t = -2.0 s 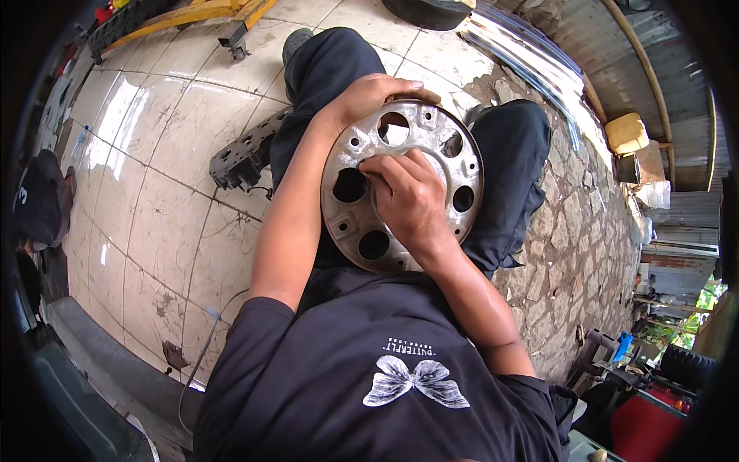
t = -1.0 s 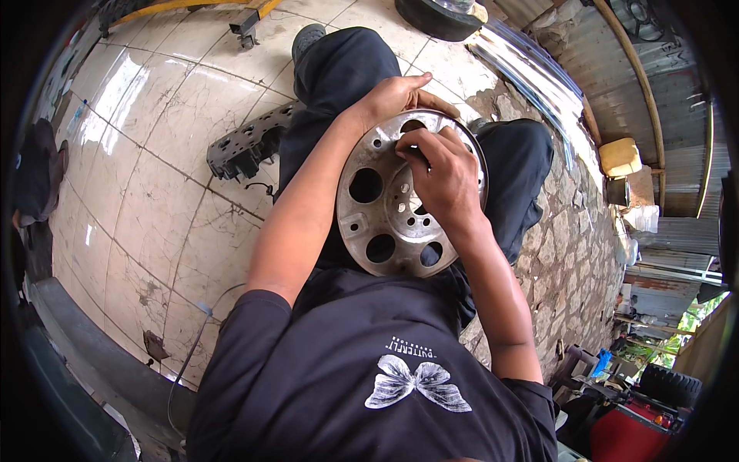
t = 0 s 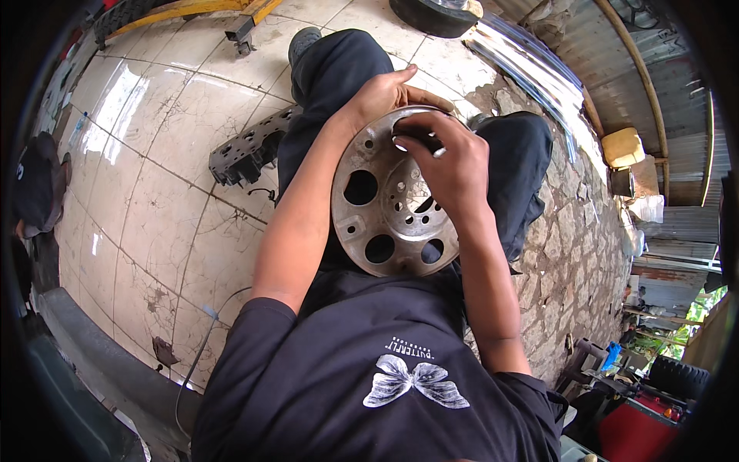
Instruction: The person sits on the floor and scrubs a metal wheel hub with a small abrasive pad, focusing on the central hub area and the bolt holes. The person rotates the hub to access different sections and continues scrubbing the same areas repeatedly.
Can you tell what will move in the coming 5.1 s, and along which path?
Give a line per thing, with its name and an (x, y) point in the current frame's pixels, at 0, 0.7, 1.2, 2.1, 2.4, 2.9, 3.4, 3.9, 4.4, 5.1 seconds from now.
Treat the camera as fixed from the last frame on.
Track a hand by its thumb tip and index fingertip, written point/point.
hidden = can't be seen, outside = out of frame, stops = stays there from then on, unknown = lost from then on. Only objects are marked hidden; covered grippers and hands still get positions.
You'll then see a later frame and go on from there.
small brown abrasive pad: (416, 137) (435, 176) (433, 144) (430, 144) (435, 143) (453, 147) (444, 143) (430, 136) (432, 125) (437, 133)
left hand: (416, 65)/(448, 106) (424, 73)/(443, 114) (420, 128)/(424, 127) (419, 131)/(423, 129) (418, 132)/(423, 129) (427, 98)/(438, 109) (414, 64)/(444, 99) (418, 66)/(442, 103) stops
right hand: (404, 141)/(409, 122) (452, 167)/(428, 145) (442, 144)/(440, 132) (441, 144)/(430, 137) (434, 141)/(435, 124) (449, 147)/(451, 126) (434, 140)/(437, 125) (433, 137)/(428, 124) (432, 128)/(430, 117) (434, 134)/(433, 120)

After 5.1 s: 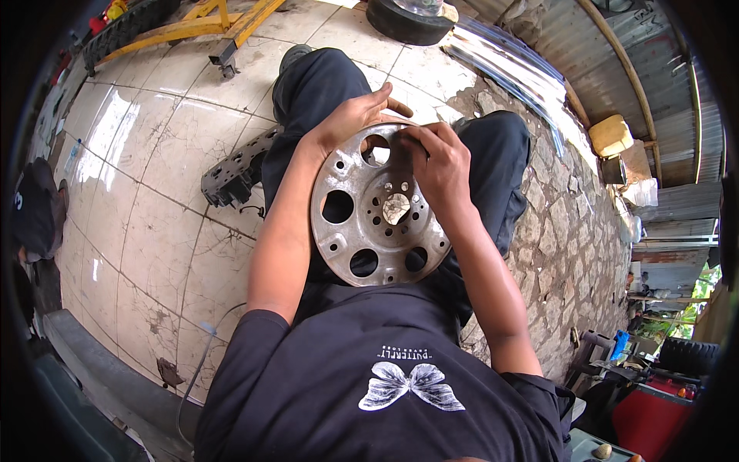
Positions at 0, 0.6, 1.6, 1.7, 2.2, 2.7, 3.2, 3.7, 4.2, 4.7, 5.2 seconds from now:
small brown abrasive pad: (411, 142) (421, 140) (424, 140) (424, 158) (419, 135) (425, 153) (425, 138) (426, 159) (449, 181) (443, 146) (429, 156)
left hand: (390, 83)/(413, 114) (386, 84)/(411, 113) (384, 89)/(408, 108) (386, 93)/(409, 113) (385, 92)/(407, 109) (386, 97)/(404, 115) (383, 95)/(402, 113) (388, 97)/(403, 111) (376, 90)/(398, 108) (381, 94)/(401, 106) (394, 104)/(401, 116)
right hand: (408, 143)/(406, 130) (416, 141)/(416, 129) (417, 139)/(419, 131) (417, 152)/(419, 144) (421, 137)/(421, 129) (423, 154)/(422, 143) (422, 138)/(422, 131) (423, 158)/(419, 150) (436, 179)/(439, 167) (432, 143)/(437, 134) (428, 158)/(426, 147)

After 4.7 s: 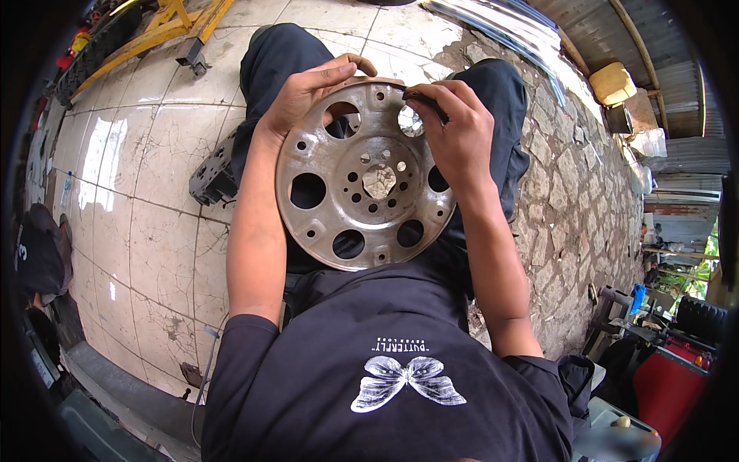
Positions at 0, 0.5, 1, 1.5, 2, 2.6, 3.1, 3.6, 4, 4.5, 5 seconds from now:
small brown abrasive pad: (425, 105) (411, 118) (421, 102) (417, 113) (402, 134) (391, 128) (390, 150) (419, 162) (416, 154) (364, 164) (352, 172)
left hand: (342, 59)/(369, 68) (360, 67)/(371, 79) (372, 64)/(375, 77) (369, 68)/(370, 81) (366, 70)/(367, 83) (363, 67)/(366, 80) (351, 58)/(369, 77) (341, 43)/(372, 65) (341, 45)/(371, 65) (348, 50)/(372, 73) (363, 62)/(377, 73)
right hand: (412, 103)/(416, 92) (411, 120)/(406, 109) (419, 103)/(415, 92) (415, 113)/(412, 101) (402, 134)/(393, 122) (394, 125)/(384, 114) (388, 154)/(385, 138) (404, 163)/(410, 146) (406, 153)/(409, 140) (364, 165)/(360, 152) (357, 168)/(353, 157)

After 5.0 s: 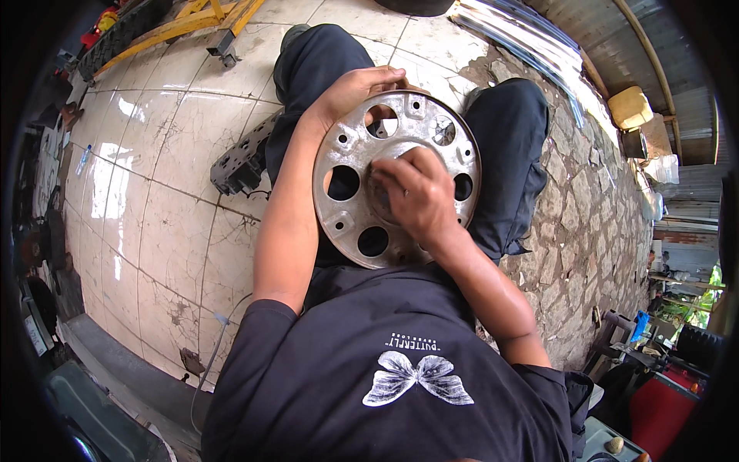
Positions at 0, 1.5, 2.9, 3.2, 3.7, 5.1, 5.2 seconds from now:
round perforated metal hub plate: (397, 179) (397, 178) (398, 184) (397, 184) (397, 179) (393, 180) (382, 182)
small brown abrasive pad: (379, 174) (382, 171) (390, 161) (377, 206) (391, 173) (473, 150) (462, 152)
left hand: (396, 70)/(408, 82) (397, 79)/(401, 80) (397, 83)/(400, 83) (397, 83)/(399, 84) (393, 80)/(396, 82) (359, 78)/(395, 81) (344, 93)/(395, 94)
right hand: (384, 171)/(381, 160) (381, 175)/(379, 161) (390, 185)/(384, 174) (387, 201)/(383, 191) (387, 171)/(389, 159) (459, 151)/(468, 141) (452, 153)/(461, 143)

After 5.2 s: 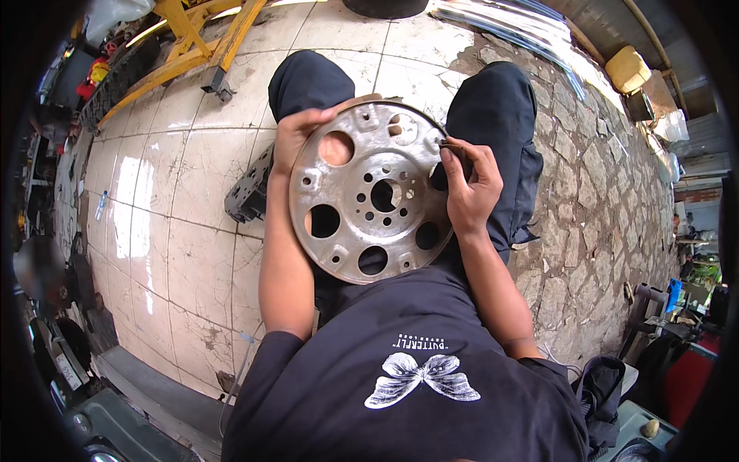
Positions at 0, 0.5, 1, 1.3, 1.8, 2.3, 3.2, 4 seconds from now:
round perforated metal hub plate: (376, 192) (355, 117) (381, 100) (389, 119) (397, 120) (380, 55) (430, 179) (405, 185)
small brown abrasive pad: (453, 149) (477, 136) (462, 135) (450, 134) (463, 133) (499, 154) (498, 220) (434, 151)
left hand: (324, 113)/(375, 104) (267, 98)/(331, 40) (385, 110)/(377, 80) (390, 130)/(393, 99) (376, 114)/(372, 81) (295, 83)/(302, 43) (345, 105)/(384, 57) (372, 73)/(376, 62)
right hand: (443, 151)/(450, 139) (468, 143)/(470, 131) (454, 141)/(458, 132) (444, 139)/(446, 131) (451, 141)/(450, 135) (491, 159)/(499, 146) (498, 222)/(492, 217) (426, 157)/(425, 137)

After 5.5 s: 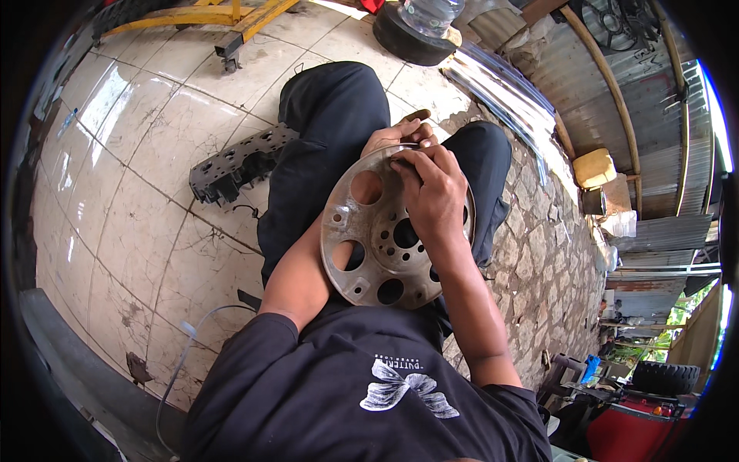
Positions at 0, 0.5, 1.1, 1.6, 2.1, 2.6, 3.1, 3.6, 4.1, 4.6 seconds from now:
small brown abrasive pad: (402, 163) (405, 161) (399, 162) (402, 158) (399, 151) (399, 157) (411, 157) (413, 155) (403, 152) (384, 158)
left hand: (417, 117)/(428, 124) (418, 112)/(423, 126) (402, 109)/(435, 117) (385, 101)/(429, 117) (391, 101)/(427, 118) (401, 107)/(421, 131) (405, 110)/(419, 135) (410, 113)/(418, 136) (408, 112)/(412, 131) (402, 112)/(402, 135)

